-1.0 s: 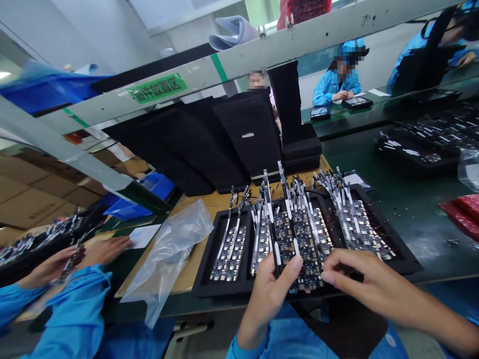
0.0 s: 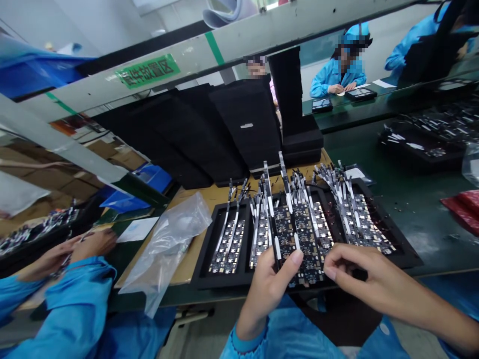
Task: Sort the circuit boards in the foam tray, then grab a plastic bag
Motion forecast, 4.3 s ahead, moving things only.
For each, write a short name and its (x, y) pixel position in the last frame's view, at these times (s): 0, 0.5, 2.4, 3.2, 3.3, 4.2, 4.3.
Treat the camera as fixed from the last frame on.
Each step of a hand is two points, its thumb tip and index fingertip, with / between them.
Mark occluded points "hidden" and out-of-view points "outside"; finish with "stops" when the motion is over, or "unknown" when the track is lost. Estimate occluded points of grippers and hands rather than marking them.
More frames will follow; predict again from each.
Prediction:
left hand: (298, 255)/(302, 254) (297, 254)/(301, 255) (294, 254)/(297, 258) (295, 253)/(299, 251) (295, 254)/(298, 248) (309, 271)/(306, 253) (308, 265)/(303, 242)
right hand: (326, 271)/(328, 279) (326, 273)/(325, 278) (324, 274)/(324, 277) (323, 272)/(323, 282) (323, 273)/(326, 286) (326, 275)/(327, 289) (324, 272)/(324, 285)

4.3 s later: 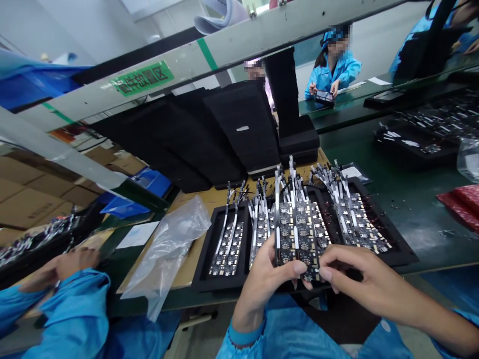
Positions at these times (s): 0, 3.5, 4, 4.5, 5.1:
right hand: (320, 271)/(321, 285) (400, 194)/(395, 195) (353, 242)/(353, 248) (321, 268)/(321, 273) (321, 264)/(322, 271)

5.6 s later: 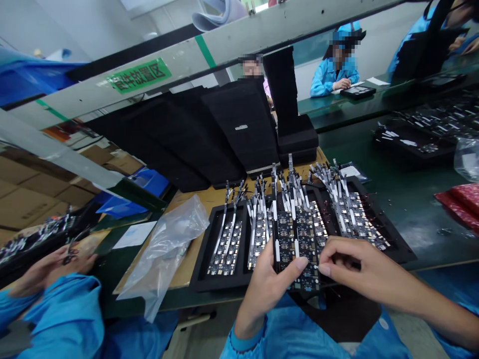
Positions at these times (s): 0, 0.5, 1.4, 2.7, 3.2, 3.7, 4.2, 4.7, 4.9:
right hand: (319, 267)/(323, 276) (320, 267)/(324, 277) (316, 269)/(320, 278) (393, 207)/(391, 208) (382, 205)/(381, 206) (403, 208)/(388, 203) (338, 248)/(330, 246) (321, 257)/(321, 262) (320, 257)/(321, 265)

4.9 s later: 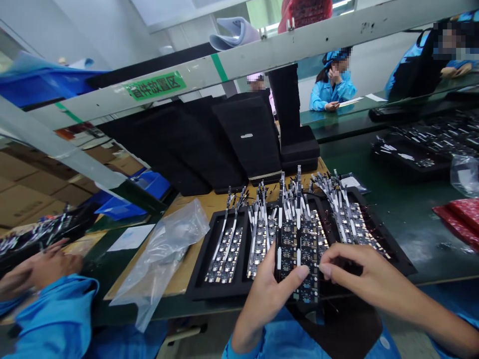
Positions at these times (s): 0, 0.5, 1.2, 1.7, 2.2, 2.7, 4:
right hand: (321, 267)/(322, 275) (321, 267)/(325, 275) (319, 272)/(321, 280) (314, 271)/(317, 283) (343, 271)/(332, 264) (392, 211)/(391, 212) (333, 266)/(326, 261)

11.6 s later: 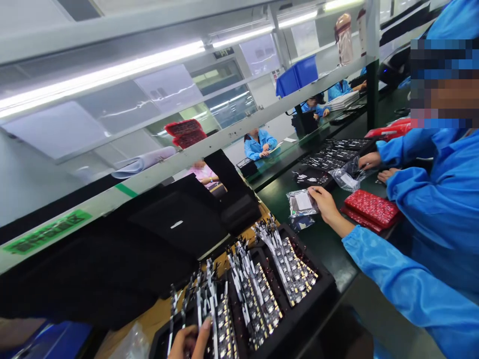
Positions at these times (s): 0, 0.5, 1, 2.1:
small anti-static plastic bag with white label: (302, 202) (273, 314) (275, 358) outside
right hand: (308, 187)/(306, 186) (269, 268)/(269, 270) unknown

